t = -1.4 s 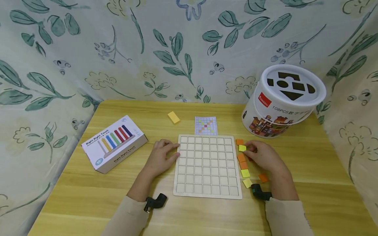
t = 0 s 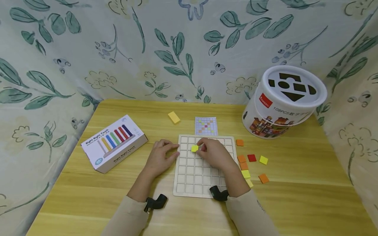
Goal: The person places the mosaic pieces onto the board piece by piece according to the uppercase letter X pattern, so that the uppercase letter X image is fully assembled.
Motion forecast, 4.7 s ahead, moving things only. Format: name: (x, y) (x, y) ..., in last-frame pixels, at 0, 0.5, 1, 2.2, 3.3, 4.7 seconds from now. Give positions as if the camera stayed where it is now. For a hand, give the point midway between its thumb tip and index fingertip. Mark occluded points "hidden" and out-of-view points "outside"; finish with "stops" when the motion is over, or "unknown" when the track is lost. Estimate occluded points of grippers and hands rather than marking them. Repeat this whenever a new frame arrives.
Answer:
orange square mosaic tile: (240, 142) (240, 142) (240, 142) (240, 143) (237, 142) (221, 148)
right hand: (200, 150) (195, 148) (196, 148) (245, 141) (242, 143) (228, 148)

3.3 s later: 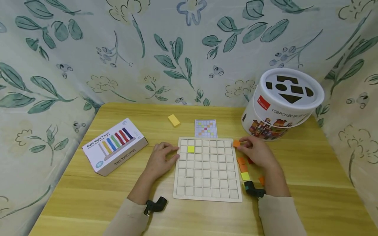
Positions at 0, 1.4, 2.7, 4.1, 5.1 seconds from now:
orange square mosaic tile: (236, 144) (221, 150) stops
yellow square mosaic tile: (263, 162) (263, 162) (262, 159) (235, 150) (198, 157)
right hand: (241, 145) (228, 150) (265, 159) (241, 152) (202, 160)

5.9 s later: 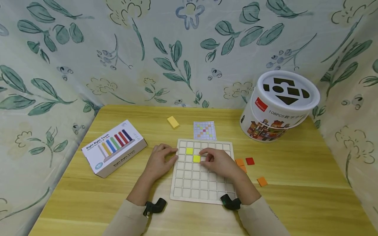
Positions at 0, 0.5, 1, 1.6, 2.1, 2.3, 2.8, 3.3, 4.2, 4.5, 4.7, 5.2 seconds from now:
orange square mosaic tile: (239, 162) (239, 162) (240, 162) (240, 157) (239, 157) (240, 156) (234, 154) (213, 161) stops
right hand: (202, 160) (216, 157) (243, 160) (246, 158) (243, 158) (244, 157) (237, 156) (217, 163) (217, 161) (222, 156) (233, 153) (255, 162)

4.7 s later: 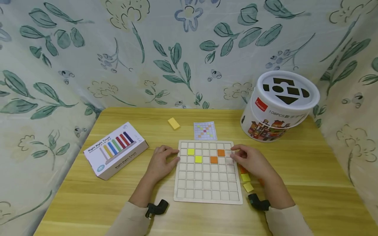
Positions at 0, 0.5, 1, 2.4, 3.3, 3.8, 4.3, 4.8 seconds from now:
red square mosaic tile: (251, 163) (251, 164) (250, 164) (213, 166) (206, 167) stops
right hand: (234, 154) (256, 162) (257, 165) (218, 169) (211, 171) (227, 164) (249, 170) (248, 169)

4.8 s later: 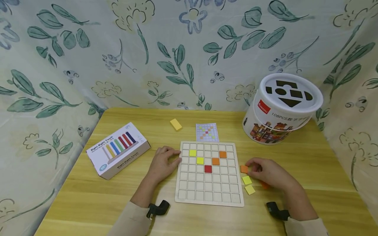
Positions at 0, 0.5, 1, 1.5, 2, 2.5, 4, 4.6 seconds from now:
orange square mosaic tile: (244, 169) (237, 168) (223, 170) (203, 177) (200, 177) stops
yellow square mosaic tile: (247, 180) (247, 180) (247, 180) (247, 180) (247, 180) hidden (236, 170) (218, 178)
right hand: (250, 171) (241, 171) (229, 172) (210, 178) (206, 178) (228, 172) (241, 174) (225, 181)

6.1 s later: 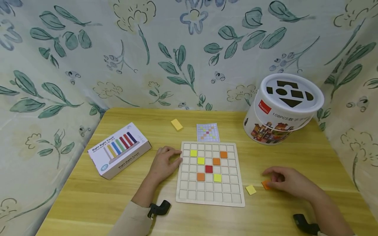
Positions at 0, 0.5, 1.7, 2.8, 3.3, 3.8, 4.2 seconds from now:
orange square mosaic tile: (266, 185) (266, 184) (203, 182) (192, 185) stops
right hand: (266, 181) (270, 186) (208, 186) (219, 180) (245, 182) (255, 193) (254, 193)

